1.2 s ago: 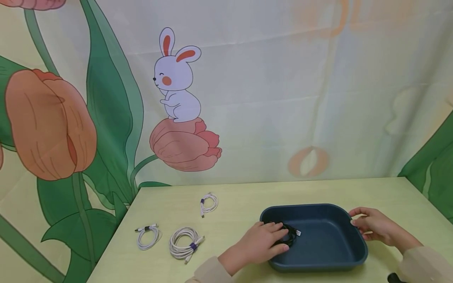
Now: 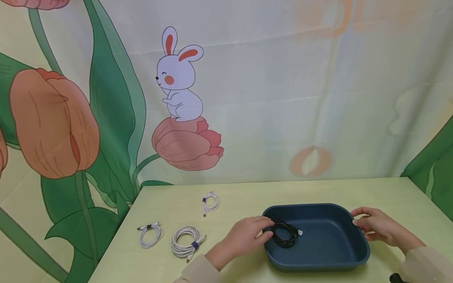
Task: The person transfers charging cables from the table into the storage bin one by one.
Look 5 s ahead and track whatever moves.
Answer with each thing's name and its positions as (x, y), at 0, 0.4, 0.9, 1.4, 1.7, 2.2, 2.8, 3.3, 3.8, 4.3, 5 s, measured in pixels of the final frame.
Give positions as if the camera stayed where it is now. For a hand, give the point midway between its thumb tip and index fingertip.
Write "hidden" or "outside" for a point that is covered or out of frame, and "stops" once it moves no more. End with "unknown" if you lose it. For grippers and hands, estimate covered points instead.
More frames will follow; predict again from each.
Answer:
left hand: (263, 218) (260, 218) (256, 218) (251, 217) (248, 216) (243, 216) (236, 214) (230, 213) (225, 214) (219, 214) (211, 217)

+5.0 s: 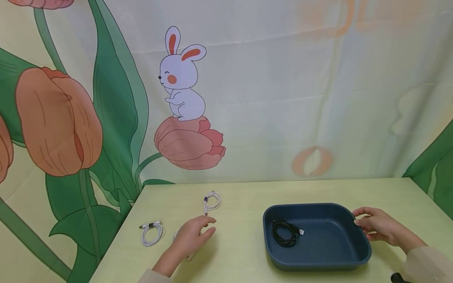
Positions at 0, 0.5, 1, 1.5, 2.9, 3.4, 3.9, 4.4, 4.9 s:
left hand: (213, 216) (206, 217) (201, 217) (196, 218) (187, 222) (184, 222) stops

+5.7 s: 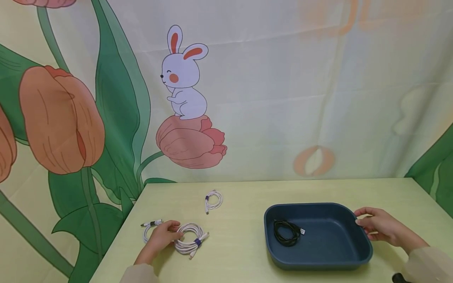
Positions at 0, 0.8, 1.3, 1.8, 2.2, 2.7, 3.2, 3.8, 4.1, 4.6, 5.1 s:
large white coiled cable with blue strap: (189, 239) (189, 239) (189, 238) (189, 239) (190, 239) (193, 236) (196, 235) (199, 235) (201, 235) (206, 234) (210, 232)
left hand: (182, 220) (182, 220) (182, 219) (182, 217) (184, 220) (186, 216) (189, 215) (192, 216) (194, 215) (197, 214) (201, 213)

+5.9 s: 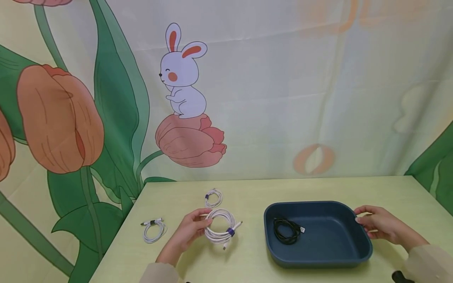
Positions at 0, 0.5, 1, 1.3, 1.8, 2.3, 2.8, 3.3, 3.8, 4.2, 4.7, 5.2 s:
large white coiled cable with blue strap: (220, 226) (225, 224) (230, 224) (232, 224) (237, 225) (243, 226) (250, 226) (258, 223) (266, 221) (272, 222) (281, 222) (289, 222)
left hand: (209, 207) (213, 207) (217, 206) (220, 206) (224, 207) (228, 208) (234, 207) (242, 204) (249, 202) (254, 203) (261, 204) (268, 203)

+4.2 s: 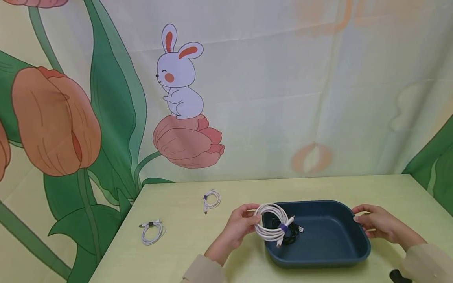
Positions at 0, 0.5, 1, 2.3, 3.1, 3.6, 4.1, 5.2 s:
large white coiled cable with blue strap: (271, 222) (279, 223) (287, 223) (307, 230) (314, 231) (317, 232) (322, 232) (321, 231)
left hand: (253, 204) (260, 205) (267, 204) (285, 209) (289, 212) (292, 212) (297, 213) (297, 215)

